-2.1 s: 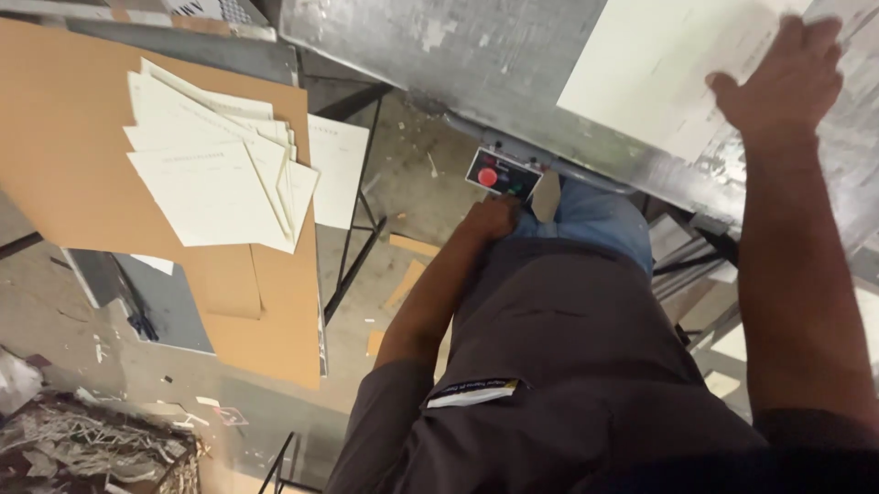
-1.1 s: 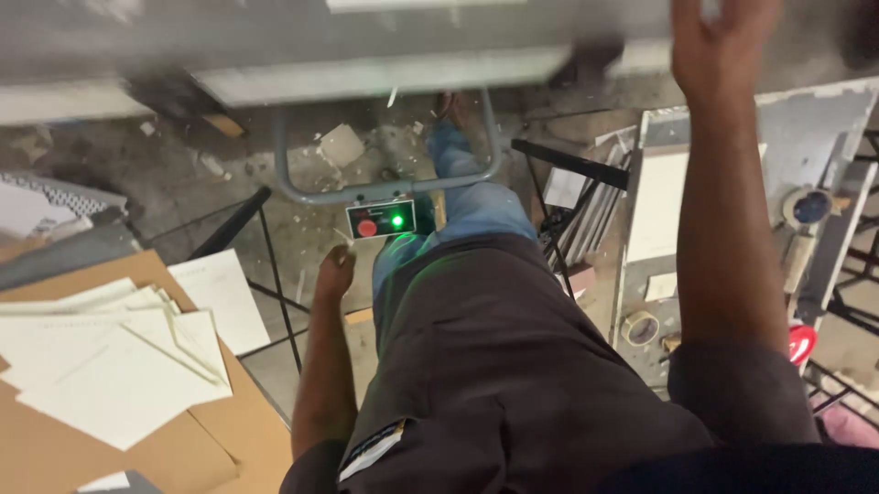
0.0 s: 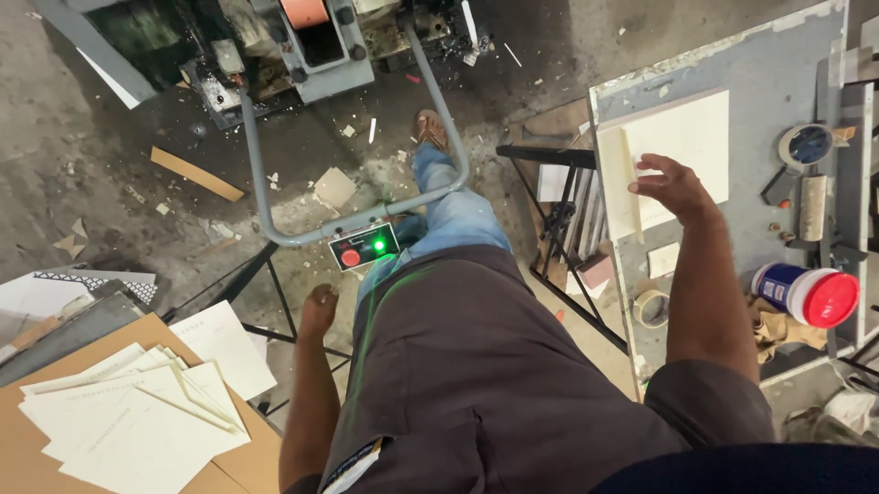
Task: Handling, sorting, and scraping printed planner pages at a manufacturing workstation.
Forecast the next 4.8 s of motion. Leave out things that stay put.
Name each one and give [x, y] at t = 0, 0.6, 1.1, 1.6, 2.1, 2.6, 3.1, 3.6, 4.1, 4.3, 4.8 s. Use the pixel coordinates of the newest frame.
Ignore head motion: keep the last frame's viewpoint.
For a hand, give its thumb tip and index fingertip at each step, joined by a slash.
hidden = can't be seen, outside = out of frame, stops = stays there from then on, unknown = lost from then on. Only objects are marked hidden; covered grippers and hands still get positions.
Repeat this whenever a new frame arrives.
cream weekly planner sheet: hidden hidden [334, 117] [329, 118] [331, 114] [331, 100] [354, 117] [355, 117] [350, 113] [353, 119] [241, 229]
left hand: [334, 290]/[329, 282] [348, 278]/[345, 271] [360, 212]/[346, 186] [360, 194]/[367, 171] [360, 198]/[364, 186] [350, 196]/[328, 174] [326, 185]/[319, 185] [328, 176]/[329, 188] [330, 181]/[323, 179] [327, 191]/[318, 181] [258, 317]/[245, 306]
right hand: [632, 187]/[642, 157] [639, 193]/[646, 165] [627, 210]/[649, 176] [625, 212]/[646, 178] [622, 201]/[644, 168] [615, 195]/[637, 161] [453, 181]/[455, 148] [432, 168]/[441, 147] [433, 165]/[441, 144] [445, 160]/[451, 149] [473, 181]/[474, 173]

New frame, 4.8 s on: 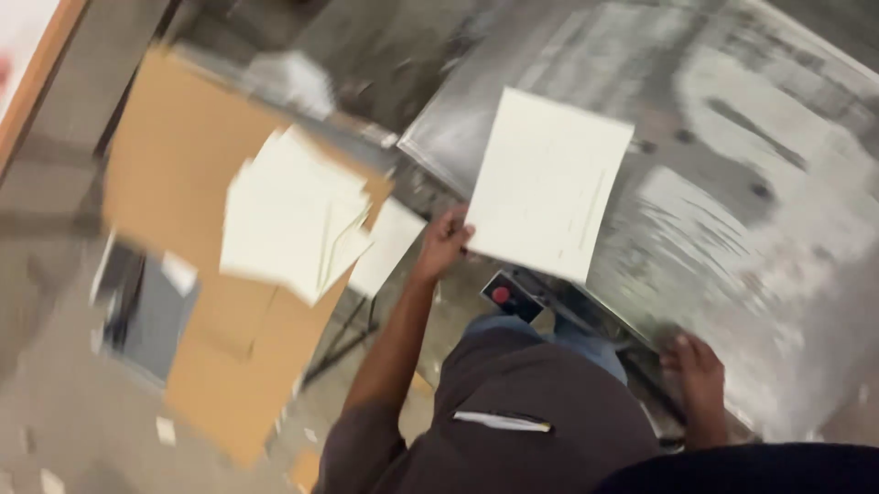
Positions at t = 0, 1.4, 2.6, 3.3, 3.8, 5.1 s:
left hand: [471, 230]/[470, 214] [594, 265]/[614, 252] outside outside outside outside
right hand: [681, 338]/[679, 333] [658, 427]/[641, 427] outside outside outside outside

